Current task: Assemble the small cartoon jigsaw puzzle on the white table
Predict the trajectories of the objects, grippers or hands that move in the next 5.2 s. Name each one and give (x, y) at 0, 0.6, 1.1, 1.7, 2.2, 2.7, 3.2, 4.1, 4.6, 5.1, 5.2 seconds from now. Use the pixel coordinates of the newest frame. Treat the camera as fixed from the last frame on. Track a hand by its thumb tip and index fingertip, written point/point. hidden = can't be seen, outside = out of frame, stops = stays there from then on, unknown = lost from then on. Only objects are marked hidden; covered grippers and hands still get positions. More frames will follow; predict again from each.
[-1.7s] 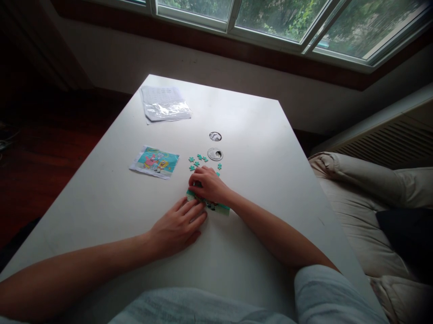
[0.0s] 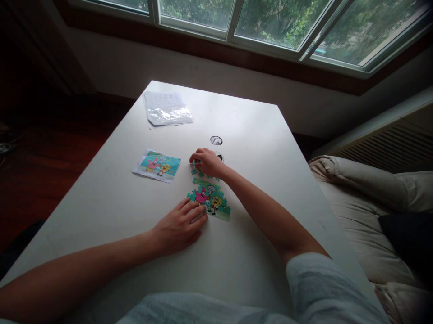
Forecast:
partly assembled cartoon jigsaw puzzle: (209, 199) (209, 199) (209, 199) (209, 199) (209, 199) (209, 199) (209, 199) (205, 199) (201, 205) stops
small teal jigsaw piece: hidden hidden hidden hidden (192, 164) (193, 168) (191, 167) (216, 182) (218, 182) (210, 188) (209, 189)
right hand: (198, 163)/(191, 164) (196, 166)/(197, 163) (196, 166)/(194, 162) (197, 167)/(196, 165) (195, 168)/(191, 164) (195, 171)/(194, 168) (197, 172)/(188, 168) (220, 182)/(216, 177) (220, 183)/(216, 178) (215, 187)/(209, 187) (214, 188)/(208, 188)

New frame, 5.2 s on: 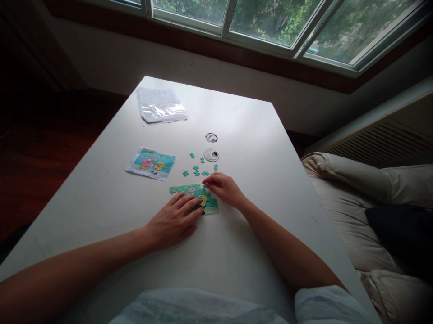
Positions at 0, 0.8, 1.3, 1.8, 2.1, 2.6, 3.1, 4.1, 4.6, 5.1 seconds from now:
small teal jigsaw piece: (216, 167) (216, 167) (216, 167) (216, 167) (216, 167) (217, 169) (209, 165) (203, 165) (187, 179) (181, 182)
left hand: (194, 224)/(204, 212) (194, 225)/(202, 214) (194, 224)/(202, 215) (194, 224)/(203, 215) (194, 221)/(203, 212) (193, 220)/(204, 209) (195, 223)/(208, 211) (191, 215)/(200, 212) (182, 184)/(182, 183) (177, 181)/(182, 181)
right hand: (209, 184)/(203, 184) (208, 187)/(203, 188) (207, 187)/(204, 189) (214, 180)/(210, 180) (220, 169)/(217, 164) (220, 172)/(218, 171) (211, 171)/(206, 164) (203, 170)/(202, 164) (194, 186)/(189, 179) (199, 178)/(195, 176)

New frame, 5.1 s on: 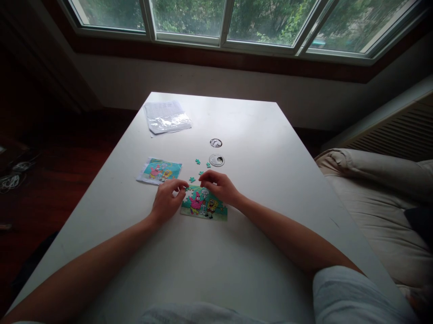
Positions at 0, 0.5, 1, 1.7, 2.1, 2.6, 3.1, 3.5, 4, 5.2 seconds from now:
partly assembled cartoon jigsaw puzzle: (204, 202) (204, 202) (204, 202) (204, 202) (204, 202) (208, 204) (213, 207) stops
left hand: (183, 188)/(188, 188) (189, 194)/(191, 194) (189, 194)/(193, 195) (189, 195)/(193, 194) (193, 199)/(198, 197) (193, 201)/(198, 198) (195, 207)/(202, 202) (194, 206)/(203, 199) (186, 195)/(191, 193) (187, 197)/(192, 196)
right hand: (204, 184)/(200, 182) (205, 183)/(201, 181) (204, 184)/(199, 183) (202, 186)/(199, 186) (205, 182)/(201, 181) (217, 166)/(215, 165) (225, 160)/(223, 160) (218, 167)/(215, 167) (212, 177)/(211, 175) (214, 175)/(209, 176)

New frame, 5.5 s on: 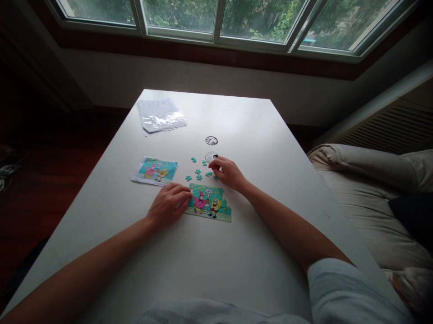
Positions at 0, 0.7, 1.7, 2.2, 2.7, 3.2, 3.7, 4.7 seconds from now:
small teal jigsaw piece: (198, 171) (198, 171) (199, 173) (197, 182) (192, 190) stops
right hand: (214, 169)/(209, 170) (217, 170)/(212, 172) (201, 175)/(199, 173) (201, 185)/(201, 184) (195, 192)/(195, 192) (193, 191)/(194, 191) (193, 193)/(193, 193) (200, 187)/(198, 189)

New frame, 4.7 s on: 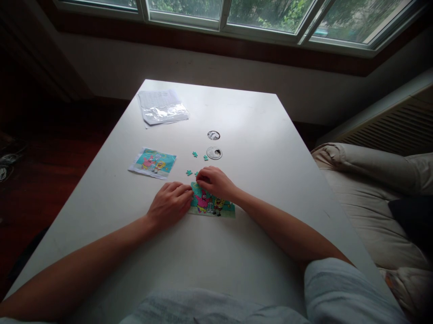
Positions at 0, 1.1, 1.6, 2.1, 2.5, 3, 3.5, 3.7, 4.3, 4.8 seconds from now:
left hand: (190, 199)/(195, 196) (186, 191)/(195, 184) (188, 196)/(196, 190) (186, 193)/(194, 188) (189, 197)/(195, 194) (188, 197)/(196, 193) (190, 199)/(198, 190) (195, 213)/(204, 206) (197, 220)/(205, 213) (196, 219)/(202, 216)
right hand: (201, 181)/(199, 183) (207, 169)/(206, 171) (207, 169)/(206, 171) (210, 165)/(208, 167) (219, 162)/(216, 163) (216, 169)/(217, 169) (212, 160)/(210, 162) (206, 157)/(205, 158) (195, 155)/(194, 154) (192, 155)/(193, 154)

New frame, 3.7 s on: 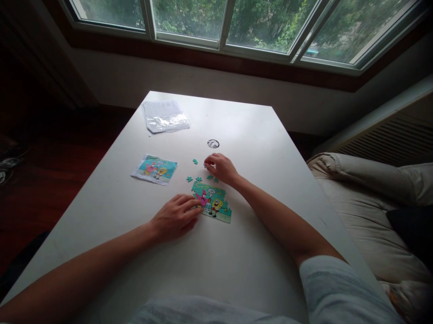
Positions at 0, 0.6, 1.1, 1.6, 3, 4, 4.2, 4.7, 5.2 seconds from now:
partly assembled cartoon jigsaw puzzle: (210, 202) (208, 206) (206, 210) (206, 211) (207, 214) (205, 204) (203, 206) (197, 208) (194, 211)
small teal jigsaw piece: (195, 161) (191, 162) (190, 162) (195, 165) (203, 186) hidden hidden hidden hidden
left hand: (195, 218)/(204, 212) (198, 226)/(205, 219) (196, 225)/(202, 222) (195, 222)/(206, 214) (197, 215)/(204, 200) (194, 210)/(196, 199) (192, 206)/(195, 201) (197, 216)/(202, 204) (198, 220)/(205, 196)
right hand: (206, 164)/(205, 166) (196, 162)/(195, 161) (193, 162)/(193, 162) (199, 167)/(198, 166) (207, 185)/(204, 187) (226, 170)/(222, 169) (220, 176)/(216, 175) (222, 173)/(219, 173) (222, 173)/(218, 172)

